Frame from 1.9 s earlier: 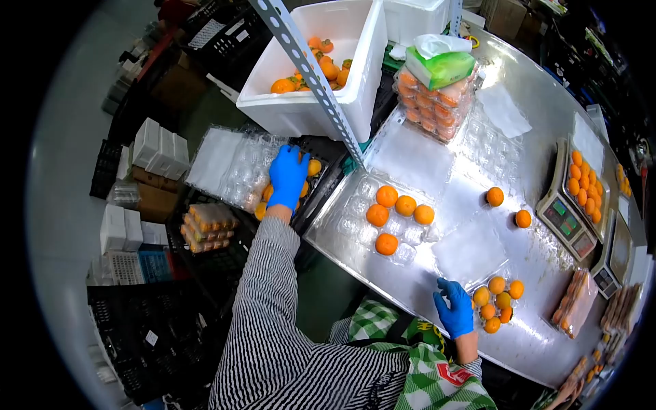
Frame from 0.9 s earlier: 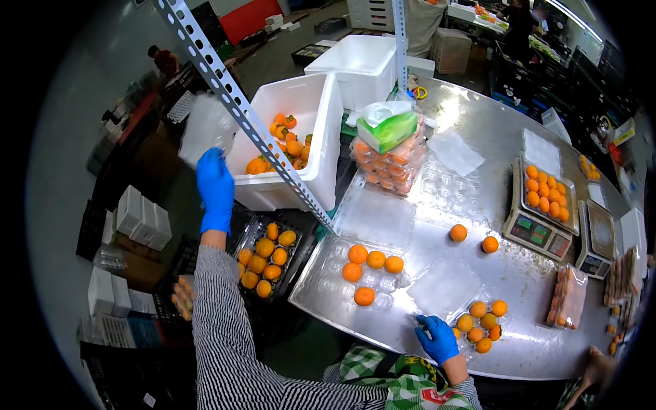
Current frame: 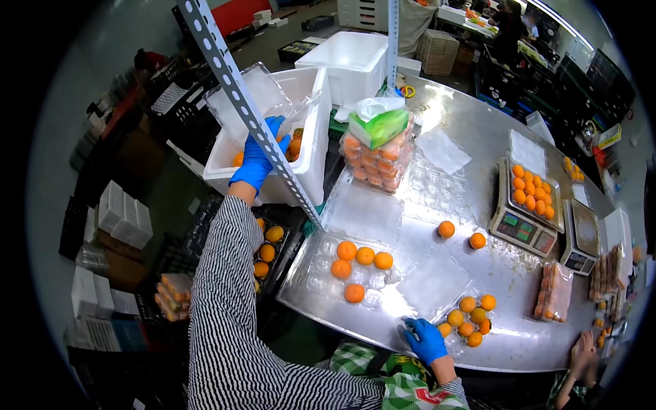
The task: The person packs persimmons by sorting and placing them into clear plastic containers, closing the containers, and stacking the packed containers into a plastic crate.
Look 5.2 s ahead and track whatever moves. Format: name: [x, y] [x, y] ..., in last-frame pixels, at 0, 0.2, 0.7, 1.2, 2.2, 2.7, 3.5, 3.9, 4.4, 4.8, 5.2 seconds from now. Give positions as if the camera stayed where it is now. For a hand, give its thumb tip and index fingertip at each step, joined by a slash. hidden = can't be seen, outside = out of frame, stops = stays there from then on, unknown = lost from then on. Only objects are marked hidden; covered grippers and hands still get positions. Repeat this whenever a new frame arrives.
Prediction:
yellowish persimmon: [478, 316] [478, 316] [478, 316] [478, 316] [478, 314] [447, 319] [236, 236] [251, 220] stops
yellow-orange persimmon: [455, 318] [455, 318] [455, 318] [455, 318] [455, 318] [455, 318] [455, 318] [454, 314] [424, 302] [276, 280] [238, 235]
left hand: [285, 138]/[280, 117] [273, 140]/[265, 124] [181, 219]/[178, 212] [258, 227]/[256, 217] [280, 232]/[273, 222] [436, 320]/[436, 315] [243, 233]/[238, 232] [250, 216]/[241, 215] [241, 218]/[239, 214] [266, 282]/[272, 268] [239, 238]/[234, 225]
right hand: [404, 331]/[407, 321] [402, 332]/[405, 321] [394, 332]/[391, 320] [373, 335]/[370, 324] [477, 324]/[489, 311] [456, 326]/[464, 315] [452, 321]/[460, 305] [449, 318]/[461, 307] [427, 305]/[429, 296] [291, 289]/[295, 272] [309, 312]/[309, 304]

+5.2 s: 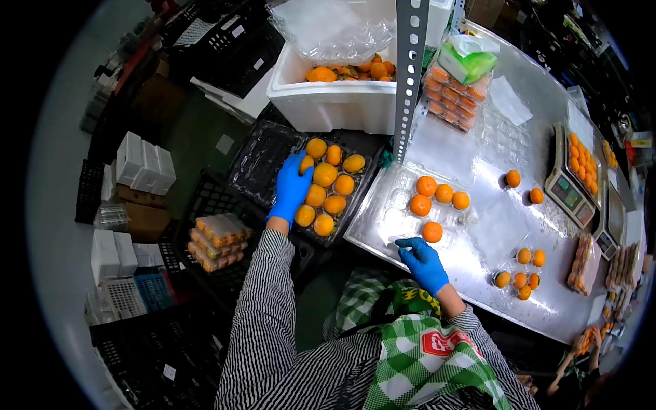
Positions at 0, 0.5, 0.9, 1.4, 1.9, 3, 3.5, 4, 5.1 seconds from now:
clear clamshell container full of persimmons: [318, 184] [318, 184] [318, 184] [313, 187] [307, 184] [336, 178] [355, 182] [349, 181] [351, 173]
white foam liner sheet: [509, 100] [509, 100] [509, 100] [509, 100] [509, 100] [509, 100] [509, 100] [509, 100] [527, 144]
left hand: [309, 167]/[301, 152] [310, 173]/[308, 160] [235, 176]/[222, 179] [230, 176]/[228, 177] [250, 204]/[242, 191] [300, 224]/[288, 211] [306, 229]/[295, 215] [303, 233]/[293, 218] [273, 203]/[262, 199]
right hand: [401, 254]/[399, 244] [411, 251]/[409, 245] [388, 199]/[390, 180] [351, 174]/[345, 156] [356, 174]/[353, 155] [467, 200]/[469, 190] [463, 168]/[461, 164] [483, 149]/[487, 140] [519, 162]/[521, 152]

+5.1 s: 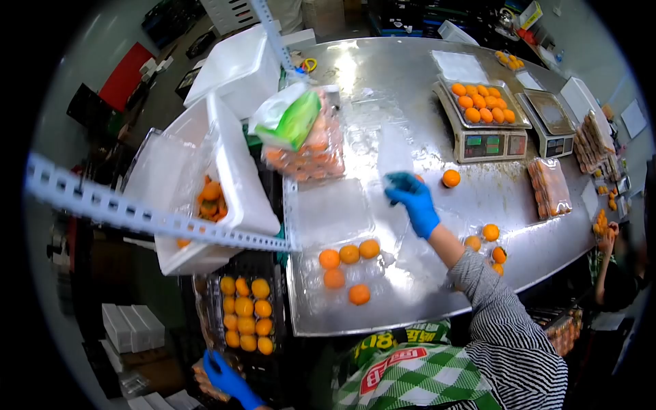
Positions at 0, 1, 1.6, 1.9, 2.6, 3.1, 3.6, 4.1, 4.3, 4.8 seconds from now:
clear clamshell container full of persimmons: [242, 314] [219, 326] [218, 329] [226, 330] [240, 325] [230, 331] [226, 334] [239, 321] [242, 319] [248, 322]
white foam liner sheet: [395, 156] [189, 320] [194, 319] [226, 323] [244, 319] [231, 324] [227, 328] [241, 316] [244, 314] [250, 317]
left hand: [215, 354]/[209, 352] [181, 350]/[170, 339] [197, 354]/[187, 349] [240, 361]/[229, 355] [270, 364]/[242, 359] [246, 365]/[229, 360] [252, 364]/[236, 359] [267, 359]/[256, 354] [263, 359]/[255, 354] [250, 355]/[248, 353]
right hand: [389, 192]/[387, 177] [182, 345]/[177, 335] [198, 332]/[196, 318] [218, 315]/[221, 302] [240, 272]/[246, 263] [251, 340]/[233, 331] [249, 342]/[228, 333] [245, 278]/[246, 268] [248, 277]/[252, 273] [258, 287]/[260, 286]

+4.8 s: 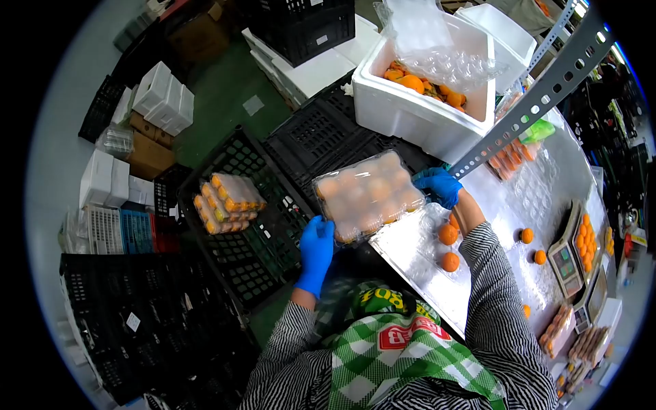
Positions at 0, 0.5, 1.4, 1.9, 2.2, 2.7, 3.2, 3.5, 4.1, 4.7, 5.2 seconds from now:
clear clamshell container full of persimmons: [368, 196] [370, 200] [369, 187] [369, 185] [365, 190] [246, 209] [239, 178] [247, 179] [255, 205] stops
white foam liner sheet: [368, 194] [371, 198] [370, 185] [368, 183] [362, 188] [241, 205] [242, 177] [251, 178] hidden hidden hidden
left hand: [329, 222]/[324, 218] [331, 221]/[330, 224] [352, 228]/[355, 226] [344, 214]/[346, 219] [331, 228]/[342, 228] [227, 241]/[229, 229] [237, 183]/[232, 187] [244, 180]/[237, 186] [264, 180]/[256, 171] [443, 278]/[448, 275] [482, 327]/[487, 326]
right hand: [414, 182]/[413, 183] [414, 196]/[417, 196] [402, 216]/[398, 218] [394, 220]/[389, 217] [394, 228]/[392, 220] [294, 231]/[291, 222] [294, 257]/[293, 245] [297, 259]/[300, 252] [301, 265]/[302, 259] [458, 327]/[459, 324] [506, 343]/[512, 345]

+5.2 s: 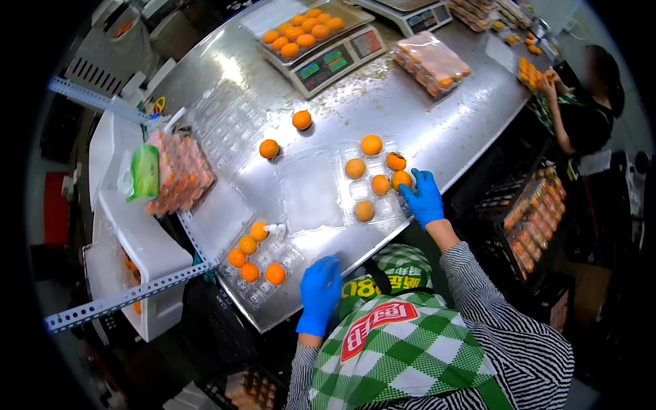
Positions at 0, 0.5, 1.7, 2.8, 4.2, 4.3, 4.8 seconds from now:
partly filled clear clamshell container: [341, 186] [342, 184] [375, 148] stops
reddish-orange persimmon: [380, 184] [381, 185] [388, 178] [389, 179] [393, 176] stops
yellow-orange persimmon: [355, 168] [356, 169] [395, 152] stops
left hand: [336, 270]/[336, 262] [322, 226]/[334, 228] [340, 170]/[337, 167] [350, 206]/[349, 185] [395, 180]/[391, 168] [394, 171]/[390, 169] [384, 173]/[392, 180]
right hand: [402, 188]/[413, 173] [406, 162]/[415, 152] [423, 198]/[419, 199] [419, 226]/[421, 218] [422, 191]/[422, 180] [428, 182]/[428, 170] [401, 179]/[402, 164]

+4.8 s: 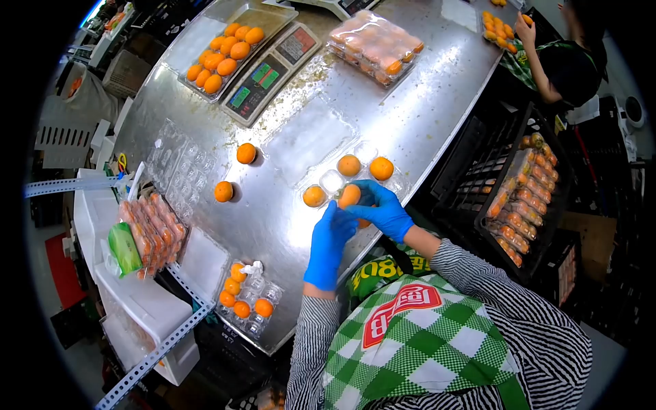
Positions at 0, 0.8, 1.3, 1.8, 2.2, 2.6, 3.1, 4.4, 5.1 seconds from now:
reddish-orange persimmon: [350, 196] [335, 198] [335, 202] [343, 198] [339, 200] [287, 291] [282, 320] [240, 271] [291, 222]
yellow-orange persimmon: [348, 165] [348, 165] [348, 160] [354, 163] [344, 172] [271, 249] [227, 271] [167, 198] [167, 198]
left hand: [333, 205]/[346, 204] [324, 201]/[341, 200] [324, 203]/[338, 204] [333, 198]/[341, 200] [327, 207]/[334, 205] [273, 307]/[282, 288] [269, 332]/[276, 315] [228, 289]/[234, 271] [282, 243]/[284, 232]
right hand: [349, 211]/[351, 188] [364, 182]/[364, 159] [350, 163]/[352, 154] [363, 155]/[345, 161] [350, 173]/[336, 170] [270, 259]/[261, 244] [226, 283]/[223, 264] [245, 290]/[220, 265] [291, 249]/[269, 217]

